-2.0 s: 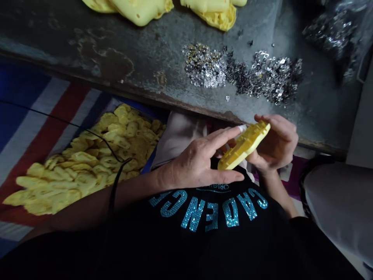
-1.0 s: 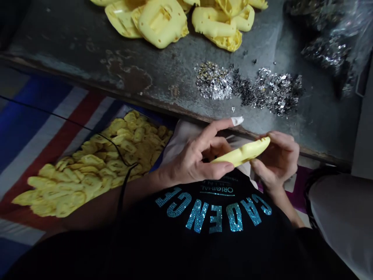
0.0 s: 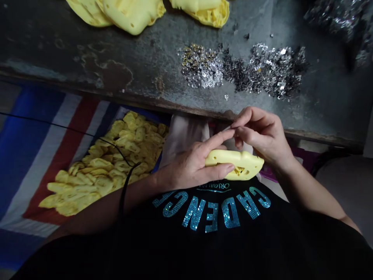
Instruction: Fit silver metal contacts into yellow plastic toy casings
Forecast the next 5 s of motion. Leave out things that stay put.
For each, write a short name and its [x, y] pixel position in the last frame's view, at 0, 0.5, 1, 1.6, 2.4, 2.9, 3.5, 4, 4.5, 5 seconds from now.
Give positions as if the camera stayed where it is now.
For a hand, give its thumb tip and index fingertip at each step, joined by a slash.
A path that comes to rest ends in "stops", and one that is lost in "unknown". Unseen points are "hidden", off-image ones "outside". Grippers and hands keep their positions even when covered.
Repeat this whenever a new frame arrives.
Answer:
yellow plastic toy casing: [234, 164] [233, 163] [236, 169] [206, 137] [202, 127] [204, 130] [216, 127] [220, 132] [220, 138] [220, 137]
small silver metal contact: hidden hidden hidden hidden hidden hidden [255, 107] [237, 130] [233, 133] [227, 131]
left hand: [228, 173]/[239, 133] [229, 171]/[239, 135] [226, 161]/[236, 125] [197, 136]/[207, 122] [198, 123]/[190, 125] [201, 128]/[193, 128] [214, 121]/[203, 124] [219, 127]/[208, 131] [223, 129]/[213, 135] [224, 128]/[215, 134]
right hand: [232, 130]/[235, 130] [229, 130]/[234, 131] [235, 131]/[229, 119] [234, 103]/[232, 102] [242, 97]/[242, 96] [257, 109]/[258, 112] [259, 111]/[256, 111] [239, 134]/[239, 134] [239, 139]/[232, 138] [237, 142]/[225, 138]

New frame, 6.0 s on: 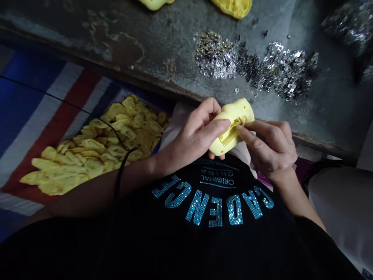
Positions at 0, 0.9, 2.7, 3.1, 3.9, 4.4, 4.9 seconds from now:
yellow plastic toy casing: hidden hidden outside outside [224, 108] [225, 105] [219, 112]
small silver metal contact: hidden hidden hidden hidden [252, 96] [249, 107] [246, 106]
left hand: [231, 121]/[221, 124] [233, 129]/[220, 126] unknown
right hand: [243, 141]/[234, 129] [242, 130]/[245, 101] [226, 9]/[224, 3] [215, 9]/[219, 2] [257, 100]/[255, 98] [251, 113]/[252, 109] [251, 117]/[247, 112]

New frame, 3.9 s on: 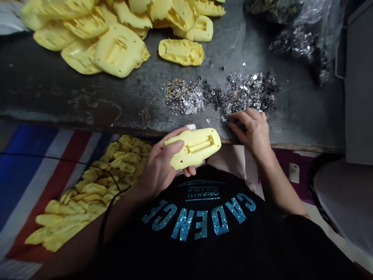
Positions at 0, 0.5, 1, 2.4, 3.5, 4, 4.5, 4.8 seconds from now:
yellow plastic toy casing: [193, 148] [196, 150] [192, 160] [195, 154] [222, 176] [214, 163] [193, 162] [191, 161]
small silver metal contact: [227, 119] [218, 138] [214, 139] hidden hidden hidden hidden hidden
left hand: [189, 140]/[191, 128] [193, 148]/[195, 132] [192, 163]/[189, 142] [199, 175]/[192, 145] [223, 217]/[229, 153] [207, 171]/[218, 153] [195, 184]/[196, 145] [182, 163]/[189, 144]
right hand: [232, 122]/[231, 119] [222, 143]/[220, 140] [222, 146]/[215, 145] [212, 148]/[208, 129] [233, 161]/[235, 142] [209, 165]/[202, 143] unknown

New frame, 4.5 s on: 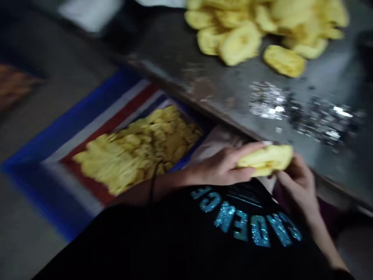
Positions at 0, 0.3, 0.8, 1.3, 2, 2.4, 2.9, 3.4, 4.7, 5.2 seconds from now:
yellow plastic toy casing: [265, 159] [259, 158] [252, 153] [255, 154] [267, 156] [267, 159] [267, 159] [269, 157] [272, 153] [277, 155]
small silver metal contact: hidden hidden hidden [299, 150] [280, 162] [279, 162] [276, 158] [279, 157] [282, 155] hidden
left hand: [261, 179]/[272, 146] [254, 156]/[260, 142] [250, 147]/[250, 137] [252, 148]/[255, 137] [274, 156]/[271, 139] [274, 156]/[272, 138] [273, 157]/[271, 138] [271, 154]/[271, 135] [265, 158]/[270, 133] [279, 175]/[293, 150]

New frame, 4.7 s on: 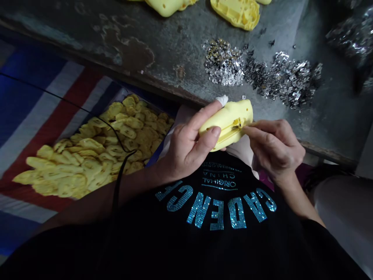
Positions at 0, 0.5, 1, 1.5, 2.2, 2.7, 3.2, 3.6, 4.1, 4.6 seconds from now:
yellow plastic toy casing: [227, 124] [236, 126] [236, 157] [239, 137] [205, 117] [219, 126] [219, 127] [226, 127] [230, 131] [229, 132]
small silver metal contact: hidden hidden hidden hidden hidden hidden hidden [251, 125] [247, 128] [242, 127]
left hand: [218, 132]/[223, 101] [238, 147]/[249, 116] [241, 188]/[251, 159] [232, 174]/[240, 140] [203, 119]/[204, 100] [220, 134]/[221, 108] [222, 132]/[222, 107] [229, 135]/[230, 107] [236, 137]/[237, 106] [238, 137]/[236, 109]
right hand: [252, 136]/[245, 128] [236, 133]/[242, 100] unknown

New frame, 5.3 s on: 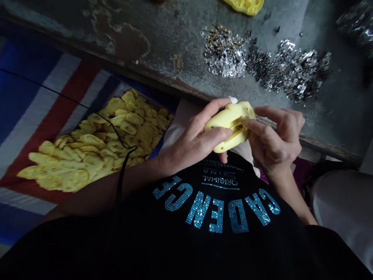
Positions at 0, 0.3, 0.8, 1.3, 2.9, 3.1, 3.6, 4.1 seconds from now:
yellow plastic toy casing: [245, 5] [245, 5] [245, 5] [245, 5] outside [233, 29] [242, 143] [220, 119]
left hand: [234, 131]/[238, 104] [235, 133]/[238, 104] [238, 135]/[238, 103] [238, 144]/[239, 104] [153, 100]/[158, 92] [181, 59]/[175, 27] [239, 136]/[238, 130] [213, 111]/[221, 103]
right hand: [249, 131]/[242, 121] [249, 133]/[240, 123] [253, 132]/[251, 122] [242, 131]/[248, 106] [252, 15]/[252, 13] [264, 19]/[257, 41] [270, 135]/[262, 130] [277, 107]/[273, 107]

